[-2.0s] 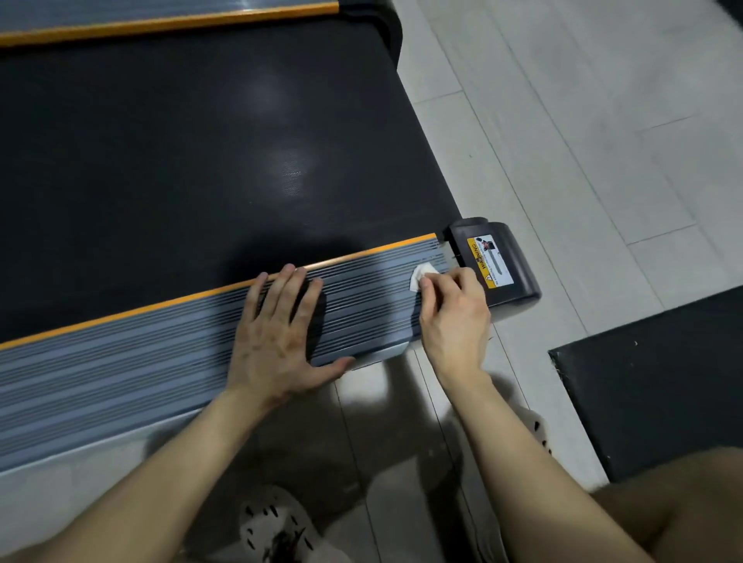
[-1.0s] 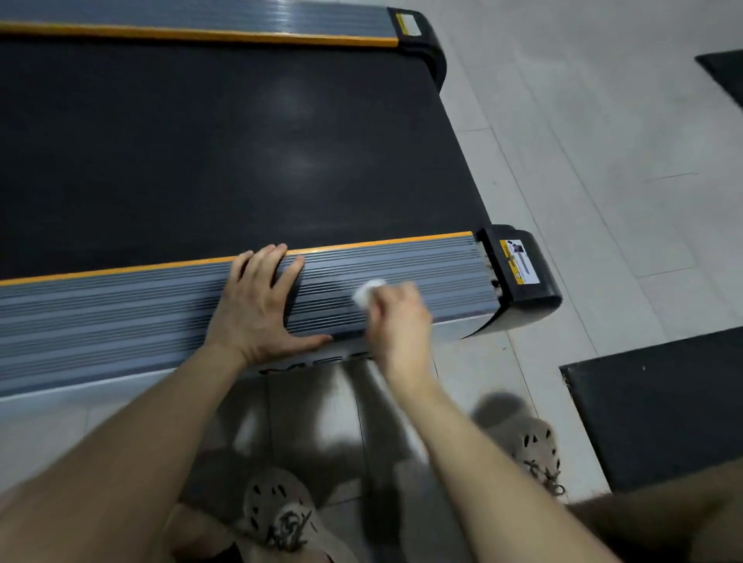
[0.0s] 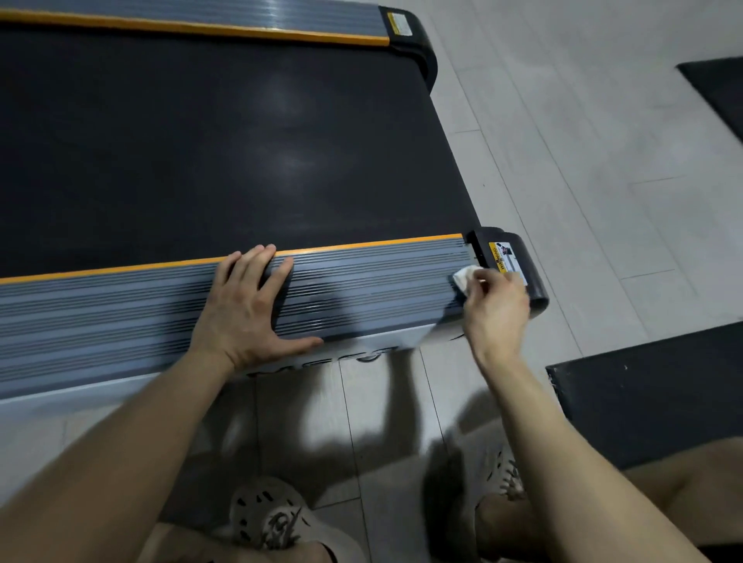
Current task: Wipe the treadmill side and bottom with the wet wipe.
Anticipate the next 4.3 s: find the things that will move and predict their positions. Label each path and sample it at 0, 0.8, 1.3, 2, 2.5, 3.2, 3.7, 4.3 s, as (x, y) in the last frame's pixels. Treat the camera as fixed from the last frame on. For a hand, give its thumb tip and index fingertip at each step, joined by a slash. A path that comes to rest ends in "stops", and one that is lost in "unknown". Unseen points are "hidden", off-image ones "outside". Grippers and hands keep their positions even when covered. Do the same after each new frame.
white wet wipe: (466, 279) (342, 290) (308, 279) (436, 235) (383, 248) (431, 288) (295, 317) (206, 331)
left hand: (323, 336)/(287, 258) (322, 335)/(285, 259) (321, 334)/(285, 259) (322, 335)/(285, 258) (323, 335)/(286, 259) (306, 349)/(283, 257) (190, 366)/(184, 288) (194, 357)/(183, 280)
right hand: (476, 281)/(472, 279) (357, 302)/(347, 297) (323, 297)/(311, 288) (450, 257)/(438, 257) (402, 265)/(390, 268) (441, 301)/(433, 302) (314, 334)/(299, 325) (227, 341)/(219, 340)

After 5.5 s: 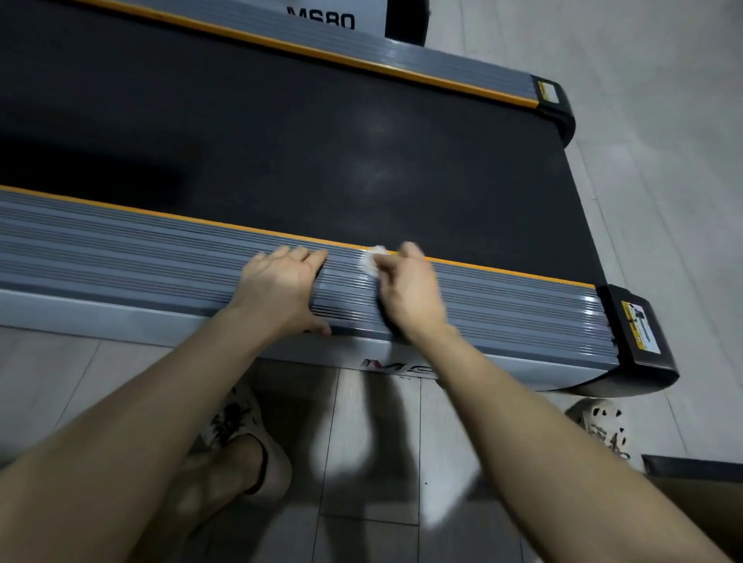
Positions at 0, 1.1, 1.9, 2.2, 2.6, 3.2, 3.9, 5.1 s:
white wet wipe: (373, 260) (355, 263) (401, 313) (235, 290) (358, 293) (344, 256) (235, 247) (142, 254)
left hand: (343, 335)/(326, 246) (301, 332)/(322, 232) (229, 307)/(249, 241) (230, 315)/(249, 243) (171, 318)/(196, 244) (156, 306)/(165, 222) (149, 310)/(155, 217) (116, 312)/(128, 200)
right hand: (387, 274)/(380, 279) (368, 271)/(361, 252) (412, 328)/(403, 314) (240, 306)/(236, 299) (363, 307)/(360, 295) (351, 274)/(347, 270) (249, 271)/(235, 266) (154, 267)/(157, 267)

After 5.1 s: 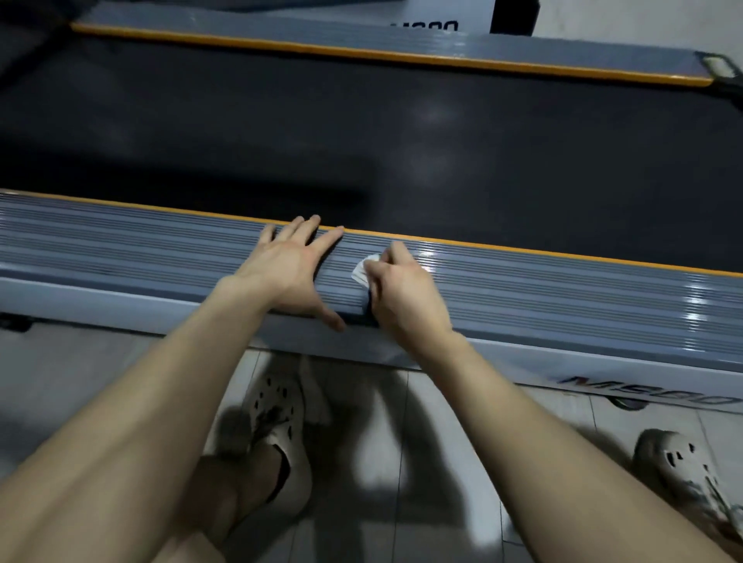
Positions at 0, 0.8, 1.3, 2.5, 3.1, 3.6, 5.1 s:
white wet wipe: (365, 272) (425, 244) (238, 275) (255, 260) (294, 218) (181, 276) (108, 229)
left hand: (356, 329)/(343, 221) (337, 316)/(336, 227) (229, 303)/(232, 240) (203, 294)/(208, 230) (170, 288)/(172, 231) (164, 291)/(164, 231) (98, 281)/(75, 217)
right hand: (377, 284)/(376, 284) (437, 250)/(427, 250) (247, 293)/(245, 287) (268, 261)/(264, 266) (310, 226)/(295, 217) (200, 282)/(191, 277) (123, 234)/(115, 232)

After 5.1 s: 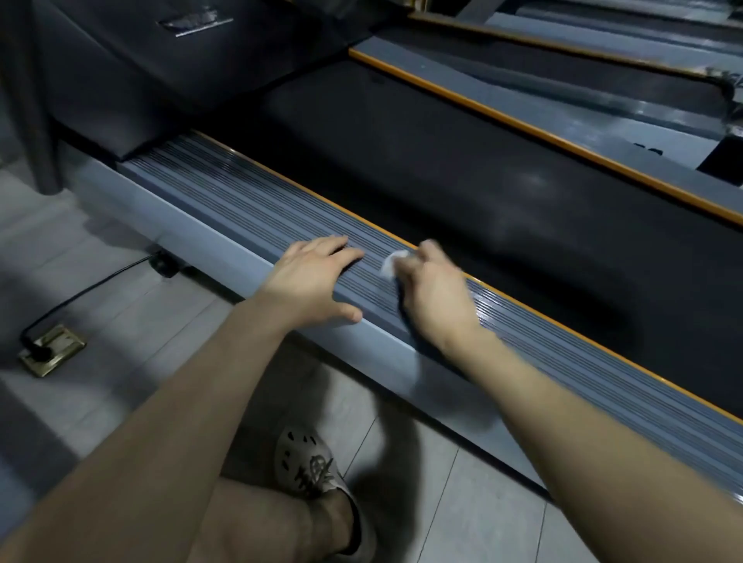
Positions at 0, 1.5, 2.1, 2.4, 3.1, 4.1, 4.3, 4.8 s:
white wet wipe: (392, 265) (323, 225) (272, 233) (296, 261) (443, 289) (448, 302) (400, 285) (284, 235)
left hand: (368, 311)/(365, 240) (259, 240)/(255, 212) (237, 240)/(231, 217) (252, 231)/(233, 208) (409, 270)/(404, 247) (278, 253)/(274, 227) (280, 265)/(280, 227) (198, 231)/(202, 192)
right hand: (405, 275)/(395, 269) (337, 224)/(323, 220) (294, 236)/(272, 230) (312, 269)/(296, 259) (461, 296)/(445, 287) (452, 324)/(448, 317) (382, 308)/(402, 298) (259, 281)/(284, 226)

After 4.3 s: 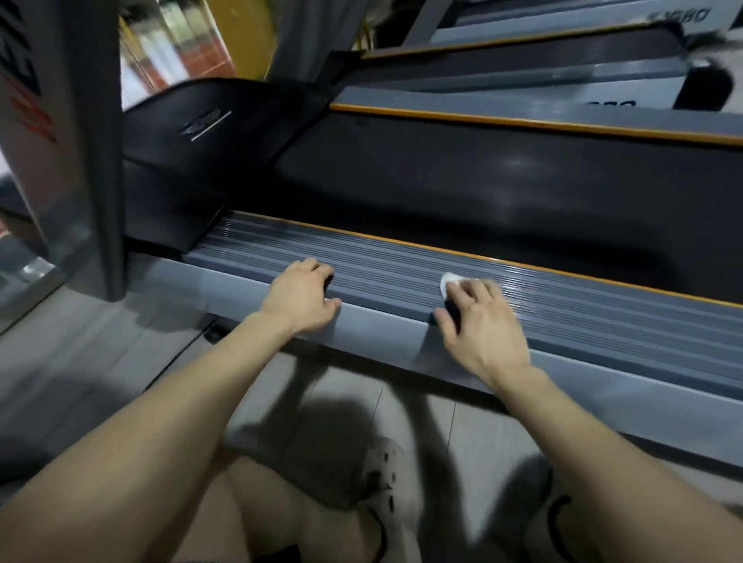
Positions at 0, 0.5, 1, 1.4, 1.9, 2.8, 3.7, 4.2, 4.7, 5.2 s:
white wet wipe: (450, 284) (341, 272) (246, 260) (230, 259) (196, 252) (224, 230) (280, 236) (355, 272) (328, 291) (322, 321)
left hand: (343, 298)/(331, 267) (266, 291)/(259, 258) (248, 312)/(212, 271) (253, 315)/(216, 270) (239, 315)/(215, 274) (233, 312)/(204, 270) (244, 312)/(211, 260) (255, 311)/(242, 315) (307, 306)/(292, 325) (314, 309)/(310, 311)
right hand: (442, 308)/(454, 296) (332, 315)/(337, 265) (248, 306)/(244, 258) (237, 290)/(227, 254) (202, 269)/(191, 246) (224, 245)/(225, 224) (273, 257)/(284, 234) (356, 285)/(353, 273) (338, 295)/(335, 289) (325, 314)/(328, 312)

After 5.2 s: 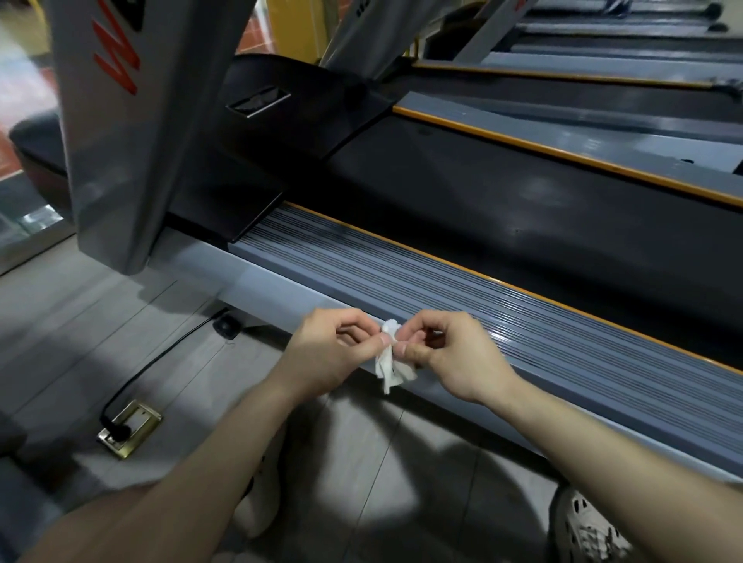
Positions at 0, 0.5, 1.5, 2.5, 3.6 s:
white wet wipe: (392, 356) (392, 344) (390, 353) (381, 358) (380, 346)
left hand: (384, 340)/(379, 342) (356, 330)/(369, 334) (381, 349)/(389, 337) (367, 316)/(374, 326) (365, 330)/(366, 341)
right hand: (396, 349)/(401, 347) (422, 322)/(423, 327) (402, 365)/(409, 328) (398, 355)/(400, 313) (410, 326)/(416, 337)

